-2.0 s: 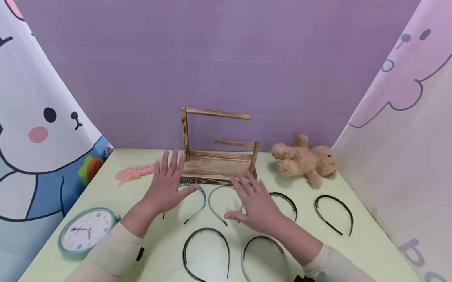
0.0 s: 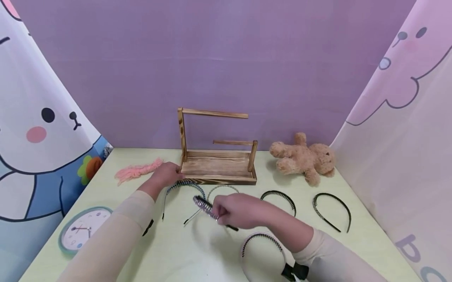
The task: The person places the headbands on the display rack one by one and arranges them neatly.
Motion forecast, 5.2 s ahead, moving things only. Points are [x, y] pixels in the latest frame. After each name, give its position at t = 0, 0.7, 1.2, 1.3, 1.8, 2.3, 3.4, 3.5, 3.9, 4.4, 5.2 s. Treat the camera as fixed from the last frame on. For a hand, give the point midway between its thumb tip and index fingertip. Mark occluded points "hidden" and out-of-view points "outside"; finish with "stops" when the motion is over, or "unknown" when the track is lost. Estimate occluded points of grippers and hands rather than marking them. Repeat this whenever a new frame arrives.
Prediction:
black headband with purple rhinestones: [210, 211] [209, 151] [229, 150] [234, 150] [249, 154] stops
light pink headband: [263, 256] [263, 256] [263, 256] [263, 256] [263, 256] [263, 256] [248, 247] [246, 245] [222, 211] [209, 158] [234, 151]
right hand: [215, 220] [214, 164] [231, 160] [235, 160] [249, 163] [253, 165] [239, 268] [238, 265] [229, 222] [216, 173] [233, 158]

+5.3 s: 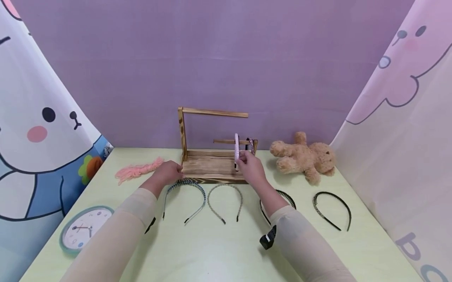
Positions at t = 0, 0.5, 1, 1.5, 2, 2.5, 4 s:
black headband with silver rhinestones: [278, 207] [278, 207] [278, 207] [278, 207] [276, 209] [267, 204] [210, 153]
right hand: [236, 158] [240, 160] [246, 162] [255, 188] [259, 210] [255, 205] [217, 161]

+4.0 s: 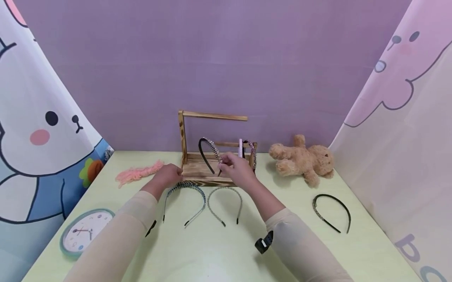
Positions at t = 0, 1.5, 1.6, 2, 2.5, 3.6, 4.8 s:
black headband with silver rhinestones: [210, 155] [232, 157] stops
black headband with gold rhinestones: [332, 213] [332, 213] [332, 213] [332, 213] hidden [283, 206] [253, 119]
right hand: [217, 163] [240, 167] [242, 167] [278, 180] unknown

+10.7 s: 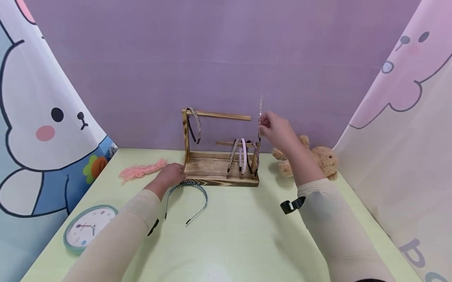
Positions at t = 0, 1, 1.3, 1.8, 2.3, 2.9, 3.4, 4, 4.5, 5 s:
thin pale beaded headband: [261, 118] [234, 116] [220, 119] [210, 129] stops
blue beaded headband: [186, 202] [186, 202] [186, 202] [186, 202] [186, 202] [186, 202] [187, 203] [194, 207] [204, 211] [224, 195]
right hand: [257, 126] [230, 124] [218, 126] [209, 136] [211, 137] [206, 178] [204, 200] [209, 197] [217, 197] [232, 188]

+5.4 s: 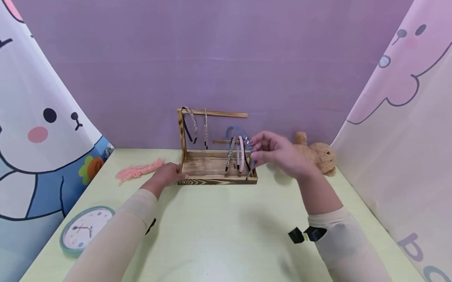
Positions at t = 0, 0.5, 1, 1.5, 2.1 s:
blue beaded headband: [240, 149] [260, 111] [231, 109] [221, 121] [221, 123]
right hand: [250, 151] [260, 114] [230, 113] [220, 124] [219, 128]

